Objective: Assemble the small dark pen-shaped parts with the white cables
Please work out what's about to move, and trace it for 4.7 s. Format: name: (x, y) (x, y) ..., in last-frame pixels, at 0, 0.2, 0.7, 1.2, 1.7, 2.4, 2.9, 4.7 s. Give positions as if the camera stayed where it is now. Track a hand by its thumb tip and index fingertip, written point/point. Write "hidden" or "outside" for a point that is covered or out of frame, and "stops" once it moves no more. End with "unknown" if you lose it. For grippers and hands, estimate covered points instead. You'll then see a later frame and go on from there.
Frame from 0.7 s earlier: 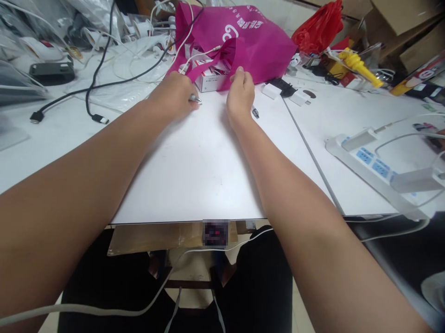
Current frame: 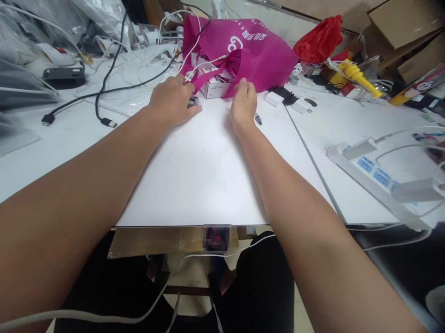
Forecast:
left hand: (204, 107)/(200, 94) (205, 110)/(202, 98) (205, 110)/(202, 101) (210, 107)/(207, 97) (208, 114)/(208, 103) (202, 109)/(195, 98) (206, 110)/(197, 102) (197, 50)/(169, 62)
right hand: (245, 77)/(236, 90) (241, 81)/(236, 88) (240, 83)/(235, 87) (229, 92)/(232, 93) stops

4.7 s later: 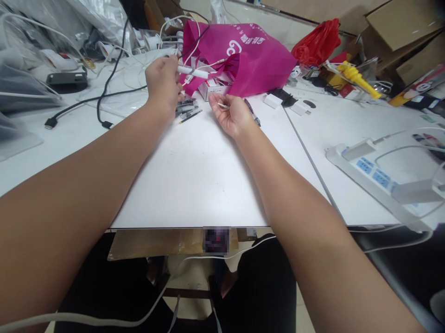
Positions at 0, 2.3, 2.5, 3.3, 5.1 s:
white pen-shaped tool: (193, 71) (191, 103) (179, 100) hidden hidden
left hand: (196, 56)/(169, 66) (193, 43)/(191, 78) (184, 58)/(179, 71) (222, 93)/(216, 97) (194, 107)/(195, 100)

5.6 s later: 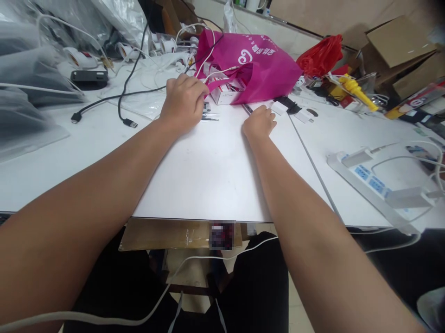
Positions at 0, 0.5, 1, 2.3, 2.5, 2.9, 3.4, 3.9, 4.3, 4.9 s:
black pen with grey grip: (248, 110) (211, 83) (207, 96) (213, 92) (211, 92) (209, 93) (201, 83) (196, 94) stops
left hand: (205, 104)/(214, 102) (217, 87)/(207, 108) (226, 82)/(229, 96) (224, 83)/(215, 96) (222, 82)/(210, 96) (216, 79)/(208, 93) (207, 66)/(194, 83) (200, 74)/(199, 80) (214, 69)/(210, 89) (220, 83)/(209, 93)
right hand: (256, 120)/(258, 112) (212, 92)/(210, 109) (197, 96)/(196, 112) (206, 97)/(200, 102) (205, 97)/(200, 102) (203, 97)/(200, 106) (203, 97)/(202, 110) (205, 95)/(207, 111) (205, 94)/(206, 110) (207, 95)/(203, 102)

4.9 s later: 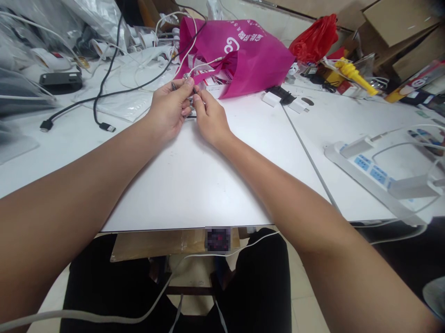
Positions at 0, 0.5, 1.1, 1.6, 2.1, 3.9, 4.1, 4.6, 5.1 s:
black pen with grey grip: (175, 87) (154, 78) hidden hidden hidden hidden hidden hidden hidden
thin pen refill: (193, 91) (173, 99) hidden hidden hidden hidden hidden hidden hidden
left hand: (200, 77)/(191, 88) (173, 43)/(187, 69) (195, 115)/(190, 107) (196, 118)/(190, 102) (195, 120)/(192, 100) (174, 55)/(171, 84) (176, 61)/(173, 84) stops
right hand: (190, 92)/(187, 99) (206, 77)/(205, 101) (212, 75)/(210, 98) (215, 73)/(210, 98) (228, 84)/(220, 95) (216, 101)/(218, 98) (216, 101)/(218, 98) (217, 100)/(215, 100) (213, 103)/(211, 96)

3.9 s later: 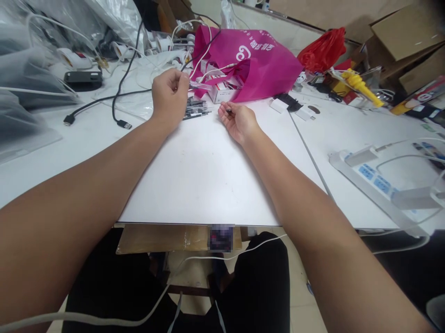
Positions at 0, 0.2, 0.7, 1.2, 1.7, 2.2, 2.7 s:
left hand: (194, 61)/(186, 87) (194, 66)/(188, 87) (193, 64)/(187, 88) (194, 65)/(186, 89) (196, 68)/(187, 89) (198, 68)/(187, 90) (212, 107)/(207, 104)
right hand: (226, 104)/(229, 102) (226, 105)/(229, 102) (227, 103)/(225, 104) (223, 107)/(222, 99) (220, 105)/(217, 101) (220, 109)/(221, 105) (226, 105)/(225, 102)

